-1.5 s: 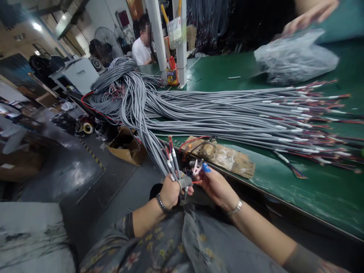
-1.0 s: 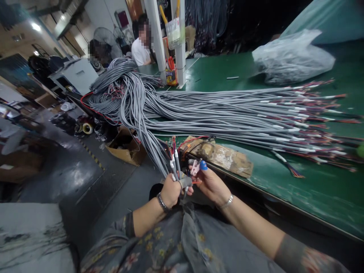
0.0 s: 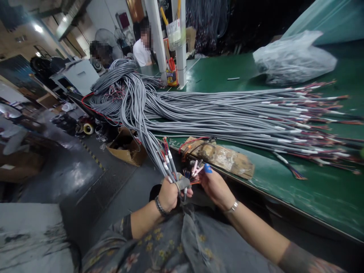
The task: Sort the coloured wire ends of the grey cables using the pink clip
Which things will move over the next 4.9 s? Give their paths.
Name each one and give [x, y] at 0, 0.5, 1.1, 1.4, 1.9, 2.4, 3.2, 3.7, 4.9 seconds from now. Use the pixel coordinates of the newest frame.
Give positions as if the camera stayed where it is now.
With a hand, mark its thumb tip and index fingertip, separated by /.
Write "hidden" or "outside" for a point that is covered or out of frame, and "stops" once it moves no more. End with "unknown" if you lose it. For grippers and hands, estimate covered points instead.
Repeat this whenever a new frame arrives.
bunch of grey cables with coloured wire ends: [166, 165] [167, 165] [167, 170] [167, 173] [165, 167] [167, 166] [167, 168] [168, 172] [165, 170]
left hand: [192, 178]/[186, 184] [193, 178]/[188, 183] [195, 185]/[188, 189] [199, 191]/[190, 193] [192, 180]/[186, 187] [195, 177]/[189, 184] [194, 181]/[188, 187] [200, 195]/[192, 198] [189, 181]/[187, 189]
right hand: [204, 163]/[194, 171] [201, 162]/[190, 165] [191, 185]/[194, 188] [190, 186]/[193, 187] [200, 175]/[195, 183] [200, 163]/[194, 171] [201, 174]/[193, 179] [190, 189]/[193, 190] [189, 182]/[192, 187]

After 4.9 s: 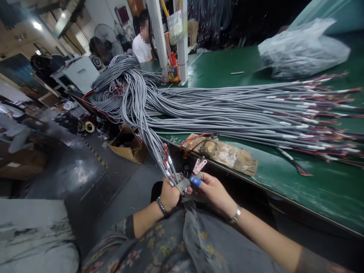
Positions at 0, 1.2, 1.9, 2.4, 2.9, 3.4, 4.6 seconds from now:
right hand: [191, 179]/[194, 184] [204, 157]/[194, 164] [205, 158]/[196, 165] [202, 161]/[196, 167] [205, 159]/[195, 163] [205, 159]/[197, 164] [207, 162]/[194, 167]

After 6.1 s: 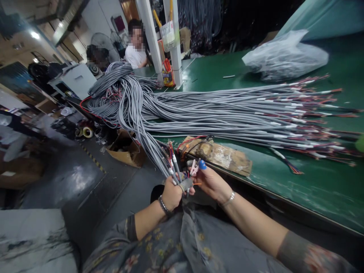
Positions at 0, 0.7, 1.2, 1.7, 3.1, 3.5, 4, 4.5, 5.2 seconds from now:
left hand: [194, 178]/[191, 183] [191, 181]/[187, 189] [193, 185]/[189, 192] [188, 179]/[187, 189] [192, 177]/[189, 184] [188, 177]/[187, 186] [190, 174]/[188, 182] [190, 176]/[188, 183] [191, 193]/[187, 176]
right hand: [199, 162]/[187, 164] [195, 189]/[193, 186] [190, 184]/[191, 185] [190, 180]/[192, 183] [202, 159]/[193, 167] [198, 163]/[193, 167] [198, 162]/[193, 169] [199, 164]/[192, 164] [200, 181]/[197, 184]

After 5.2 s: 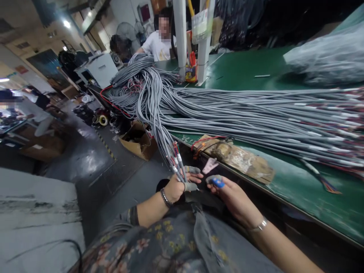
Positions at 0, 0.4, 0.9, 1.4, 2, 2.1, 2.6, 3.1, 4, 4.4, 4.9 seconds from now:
bunch of grey cables with coloured wire ends: [175, 163] [170, 167] [167, 166] [167, 162] [164, 161] [169, 159] [178, 163] [177, 165] [176, 164] [176, 162] [180, 160]
left hand: [200, 189]/[198, 172] [195, 194]/[191, 169] [164, 180]/[164, 169] [175, 185]/[171, 170] [177, 174]/[181, 167] [189, 178]/[193, 170] [205, 184]/[200, 185] [207, 195]/[197, 193] [198, 178]/[194, 191] [199, 177]/[193, 188] [202, 180]/[194, 184]
right hand: [212, 179]/[208, 182] [189, 186]/[182, 184] [180, 193]/[172, 187] [182, 186]/[180, 186] [191, 187]/[186, 188] [192, 187]/[185, 188] [195, 192]/[196, 199] [200, 185]/[204, 187] [199, 183]/[200, 186] [201, 184]/[199, 188] [214, 163]/[205, 171]

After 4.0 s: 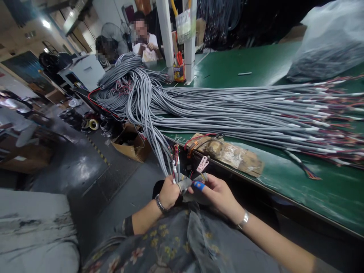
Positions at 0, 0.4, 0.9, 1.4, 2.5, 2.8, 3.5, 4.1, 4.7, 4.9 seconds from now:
bunch of grey cables with coloured wire ends: [170, 166] [170, 164] [174, 161] [176, 160] [175, 162] [175, 163] [174, 163] [173, 162] stops
left hand: [193, 178]/[190, 191] [193, 177]/[189, 188] [197, 179]/[189, 184] [198, 179]/[191, 182] [200, 177]/[192, 183] [199, 178]/[191, 184] [199, 179]/[192, 184] [197, 178]/[190, 186] [198, 174]/[193, 182] [197, 173]/[193, 180]
right hand: [194, 183]/[196, 186] [196, 185]/[195, 189] [207, 162]/[199, 170] [208, 157]/[199, 162] [205, 162]/[200, 167] [207, 160]/[200, 166] [209, 158]/[198, 165] [211, 157]/[200, 163] [210, 160]/[198, 162] [209, 160]/[199, 163]

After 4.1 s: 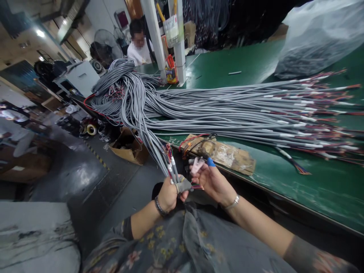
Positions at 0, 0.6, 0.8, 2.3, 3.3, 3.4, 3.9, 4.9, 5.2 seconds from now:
left hand: [191, 180]/[186, 188] [192, 176]/[189, 184] [191, 175]/[188, 182] [195, 176]/[191, 185] [197, 187]/[192, 195] [193, 181]/[191, 192] [198, 190]/[193, 198] [189, 180]/[187, 187] [197, 179]/[192, 186]
right hand: [205, 158]/[195, 164] [203, 162]/[193, 164] [202, 161]/[193, 164] [202, 161]/[191, 165] [194, 184]/[195, 187] [195, 185]/[194, 184] [187, 181]/[192, 187] [209, 168]/[198, 177] [201, 162]/[195, 170]

